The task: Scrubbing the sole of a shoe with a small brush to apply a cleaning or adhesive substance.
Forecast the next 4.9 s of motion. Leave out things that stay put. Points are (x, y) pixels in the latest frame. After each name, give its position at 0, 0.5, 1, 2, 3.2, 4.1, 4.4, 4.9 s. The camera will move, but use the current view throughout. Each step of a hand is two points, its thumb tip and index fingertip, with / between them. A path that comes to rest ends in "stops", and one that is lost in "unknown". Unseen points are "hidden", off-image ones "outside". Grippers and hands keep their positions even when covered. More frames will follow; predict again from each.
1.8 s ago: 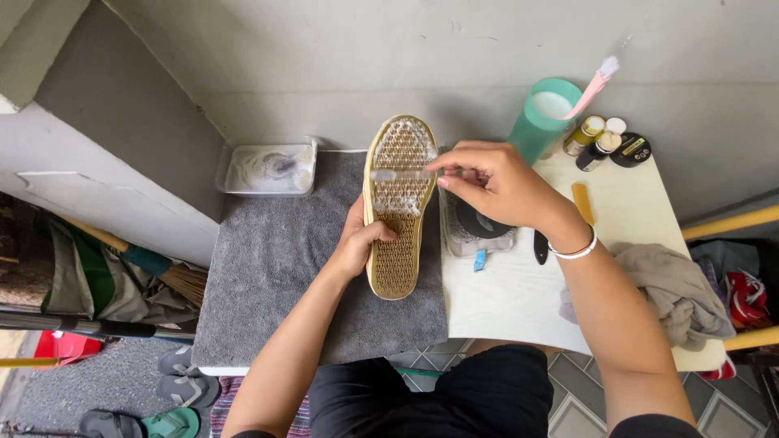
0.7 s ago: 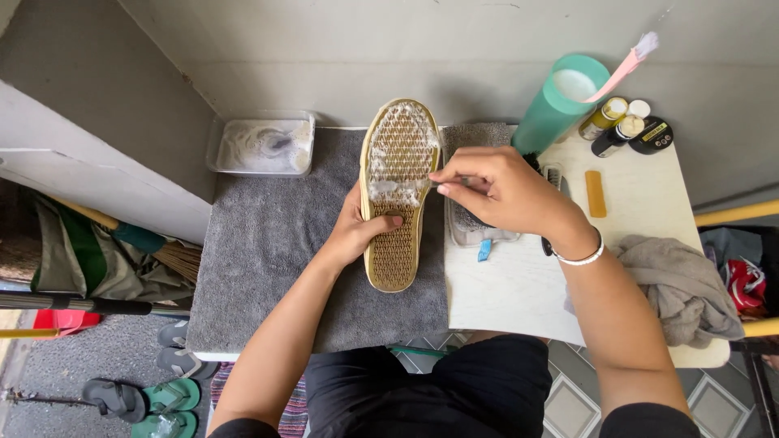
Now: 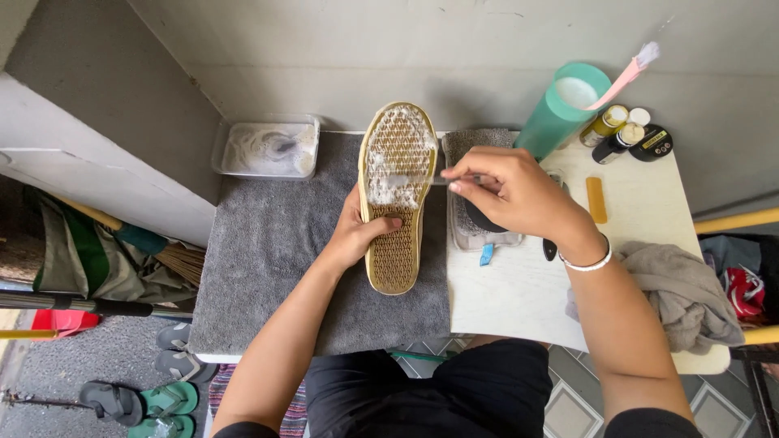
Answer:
clear-handled toothbrush: (437, 180) (446, 181) (460, 189) (466, 160) (449, 163) (426, 175) (419, 180) (418, 180)
right hand: (457, 183)/(450, 189) (468, 187)/(460, 189) (482, 191)/(476, 196) (492, 167)/(486, 168) (474, 167)/(466, 168) (446, 183)/(442, 190) (443, 184)/(435, 194) (441, 185)/(435, 194)

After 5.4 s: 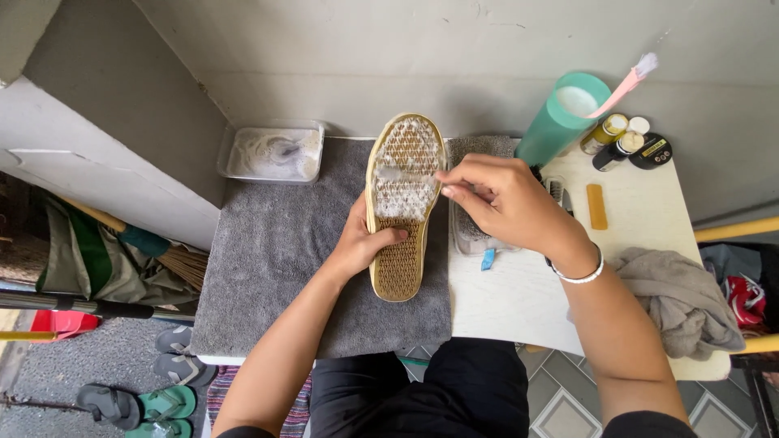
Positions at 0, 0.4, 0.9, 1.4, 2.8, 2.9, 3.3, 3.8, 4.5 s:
clear-handled toothbrush: (427, 178) (427, 190) (424, 184) (422, 181) (435, 193) (443, 176) (443, 192) (453, 172) (458, 174)
right hand: (452, 186)/(443, 194) (451, 194)/(443, 200) (447, 192)/(440, 200) (444, 187)/(435, 195) (453, 196)/(450, 205) (461, 180)/(456, 184) (461, 194)/(459, 202) (472, 178)/(469, 182) (481, 177)/(476, 183)

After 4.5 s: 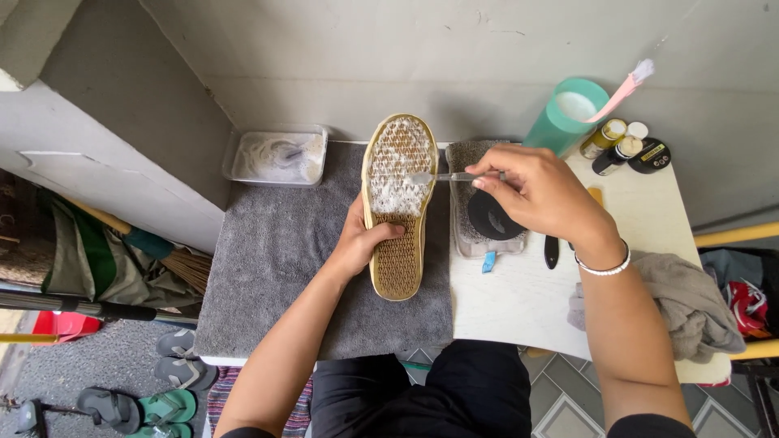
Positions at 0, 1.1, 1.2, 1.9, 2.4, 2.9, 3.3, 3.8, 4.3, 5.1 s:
clear-handled toothbrush: (460, 176) (464, 172) (457, 178) (446, 178) (438, 182) (430, 188) (431, 187) (443, 158) (432, 181) (445, 168)
right hand: (483, 180)/(477, 185) (481, 176)/(478, 182) (478, 180)/(472, 186) (465, 182)/(460, 186) (457, 185)/(450, 188) (455, 198)/(446, 202) (454, 191)/(444, 197) (463, 171)/(456, 175) (455, 191)/(442, 194) (466, 180)/(454, 178)

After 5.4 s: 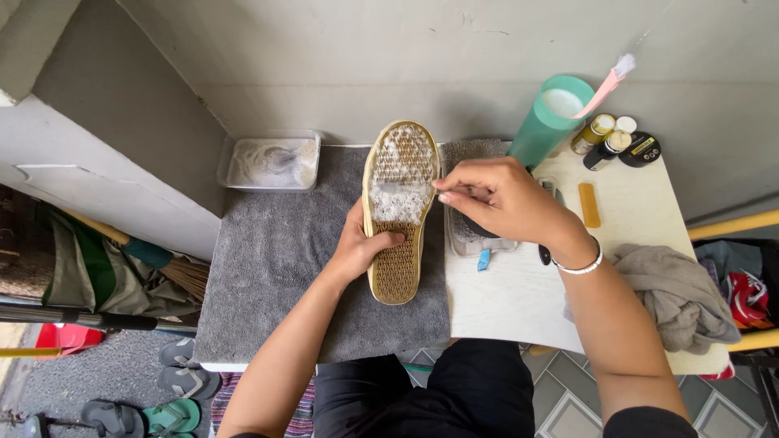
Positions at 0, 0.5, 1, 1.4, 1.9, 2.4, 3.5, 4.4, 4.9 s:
clear-handled toothbrush: (426, 187) (437, 156) (428, 188) (432, 183) (440, 180) (453, 166) (459, 160) (448, 168) (449, 156)
right hand: (448, 194)/(437, 198) (457, 166)/(451, 165) (448, 191)/(438, 193) (451, 188)/(441, 191) (460, 185)/(455, 190) (476, 171)/(472, 172) (478, 165)/(470, 168) (468, 172)/(462, 175) (471, 162)/(461, 164)

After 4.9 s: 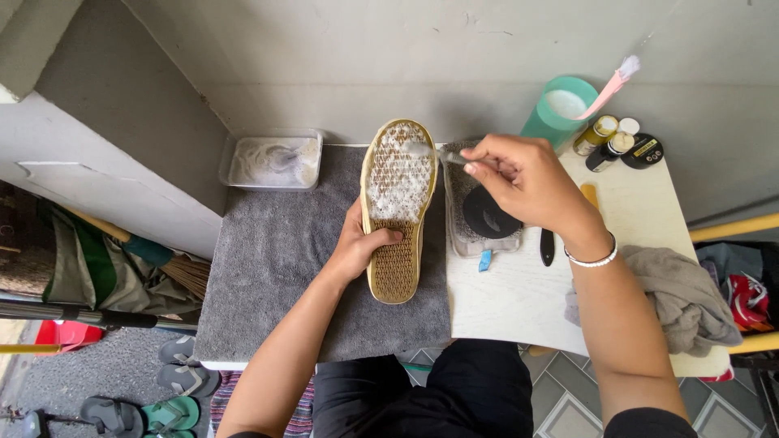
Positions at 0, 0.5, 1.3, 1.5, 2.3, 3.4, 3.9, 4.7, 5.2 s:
clear-handled toothbrush: (454, 157) (450, 163) (452, 159) (451, 162) (448, 150) (436, 178) (463, 142) (465, 151) (469, 146)
right hand: (475, 163)/(465, 165) (470, 168)/(462, 169) (472, 169)/(465, 169) (474, 166)/(466, 163) (465, 161)/(459, 161) (460, 179)/(451, 183) (481, 150)/(476, 153) (484, 160)/(477, 160) (485, 161)/(480, 152)

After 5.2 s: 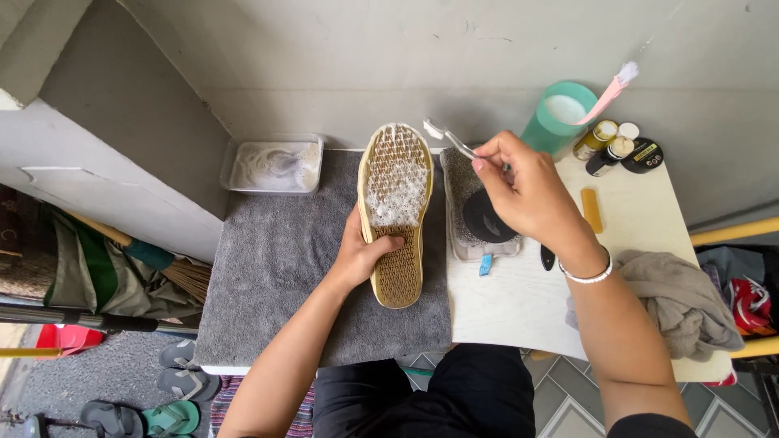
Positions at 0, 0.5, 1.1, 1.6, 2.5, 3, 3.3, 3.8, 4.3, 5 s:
sneaker with tan waffle sole: (396, 215) (404, 218) (409, 218) (415, 222) (408, 219) (400, 222) (411, 241) (403, 234) stops
clear-handled toothbrush: (466, 150) (452, 162) (430, 175) (457, 149) (461, 151) (451, 143) (391, 150) (339, 168) (354, 169) (333, 159)
left hand: (397, 241)/(393, 203) (414, 244)/(375, 179) (414, 246)/(394, 189) (426, 257)/(412, 223) (409, 246)/(379, 182) (396, 249)/(390, 191) (397, 269)/(410, 227) (387, 266)/(400, 224) stops
right hand: (481, 165)/(477, 155) (470, 175)/(463, 175) (451, 188)/(445, 188) (477, 159)/(470, 164) (481, 164)/(472, 159) (478, 151)/(462, 151) (407, 182)/(399, 150) (362, 180)/(353, 155) (364, 163)/(357, 144) (357, 168)/(352, 160)

